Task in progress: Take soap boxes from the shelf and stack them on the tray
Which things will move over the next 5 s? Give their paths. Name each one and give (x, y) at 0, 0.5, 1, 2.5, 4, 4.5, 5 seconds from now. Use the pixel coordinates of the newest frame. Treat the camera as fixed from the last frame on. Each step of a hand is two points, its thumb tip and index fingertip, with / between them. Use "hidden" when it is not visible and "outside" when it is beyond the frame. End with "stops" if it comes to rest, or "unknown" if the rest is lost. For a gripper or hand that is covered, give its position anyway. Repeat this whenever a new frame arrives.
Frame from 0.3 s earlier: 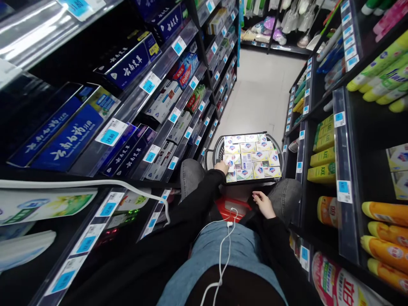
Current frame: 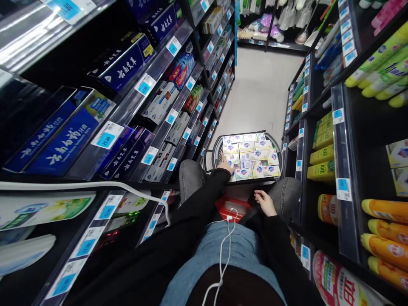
white and yellow soap box: (231, 158) (232, 152) (232, 151) (224, 149) stops
white and yellow soap box: hidden hidden hidden (403, 150) (296, 162) (252, 156) (250, 159)
left hand: (235, 168)/(221, 155) (233, 156)/(223, 142) (227, 165)/(228, 142) (210, 172)/(205, 158) (231, 159)/(227, 142) (252, 144)/(254, 138) unknown
right hand: (255, 194)/(254, 193) (263, 191)/(262, 189) (266, 190)/(262, 188) (387, 130)/(399, 119) (280, 151)/(268, 155) (252, 151)/(242, 157) (260, 160)/(251, 173)

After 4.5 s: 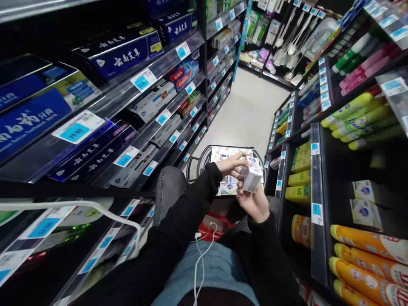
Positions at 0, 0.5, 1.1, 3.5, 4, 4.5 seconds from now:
white and yellow soap box: (252, 178) (248, 180) (249, 198) (234, 162) stops
white and yellow soap box: hidden hidden hidden (372, 207) (271, 223) (263, 241)
right hand: (249, 172)/(240, 176) (256, 181)/(246, 193) (252, 210)/(248, 185) (365, 197)/(372, 191) unknown

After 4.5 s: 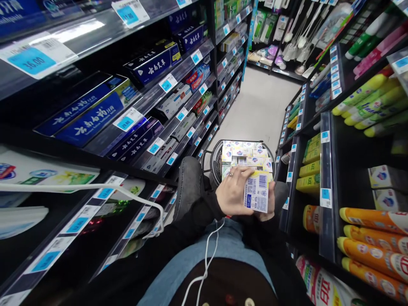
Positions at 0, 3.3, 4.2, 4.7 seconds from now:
white and yellow soap box: (258, 192) (230, 162) stops
white and yellow soap box: hidden (323, 150) (254, 177) (243, 165)
left hand: (253, 209)/(256, 172) (226, 172)/(224, 167) (253, 165)/(250, 164) (223, 172)/(220, 169)

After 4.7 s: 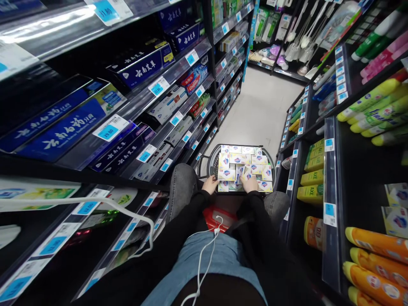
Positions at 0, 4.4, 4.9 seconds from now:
white and yellow soap box: hidden (280, 210) (294, 195)
left hand: (220, 181)/(217, 176) (222, 163)/(223, 161) unknown
right hand: (241, 178)/(248, 178) (286, 190)/(280, 185) (294, 184)/(283, 180)

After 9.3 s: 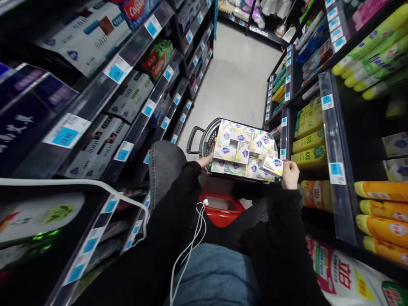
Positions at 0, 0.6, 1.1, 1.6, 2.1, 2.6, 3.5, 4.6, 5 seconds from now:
white and yellow soap box: (273, 165) (259, 161) (254, 157) (258, 156) stops
white and yellow soap box: hidden hidden hidden hidden hidden hidden (292, 145) (278, 133) (269, 139)
left hand: (215, 152)/(212, 161) (206, 158)/(215, 168) (206, 158)/(215, 167) (196, 150)/(197, 149) (196, 148)/(200, 149) (199, 147)/(205, 147) (202, 147)/(207, 149) stops
right hand: (285, 158)/(284, 163) (257, 170)/(263, 156) (255, 166)/(260, 153) (328, 139)/(338, 133) unknown

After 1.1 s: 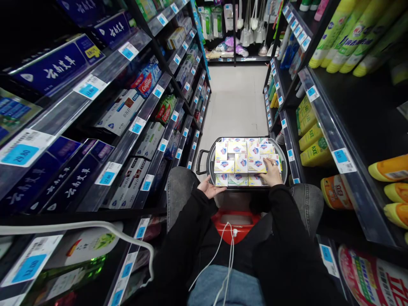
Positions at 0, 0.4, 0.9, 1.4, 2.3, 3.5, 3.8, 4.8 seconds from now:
white and yellow soap box: hidden hidden hidden hidden (285, 142) (275, 135) (269, 143) (268, 144)
left hand: (212, 174)/(223, 181) (202, 169)/(203, 168) (202, 167)/(205, 167) (204, 166)/(209, 165) (206, 165)/(211, 166) stops
right hand: (260, 172)/(262, 158) (322, 126)/(332, 118) unknown

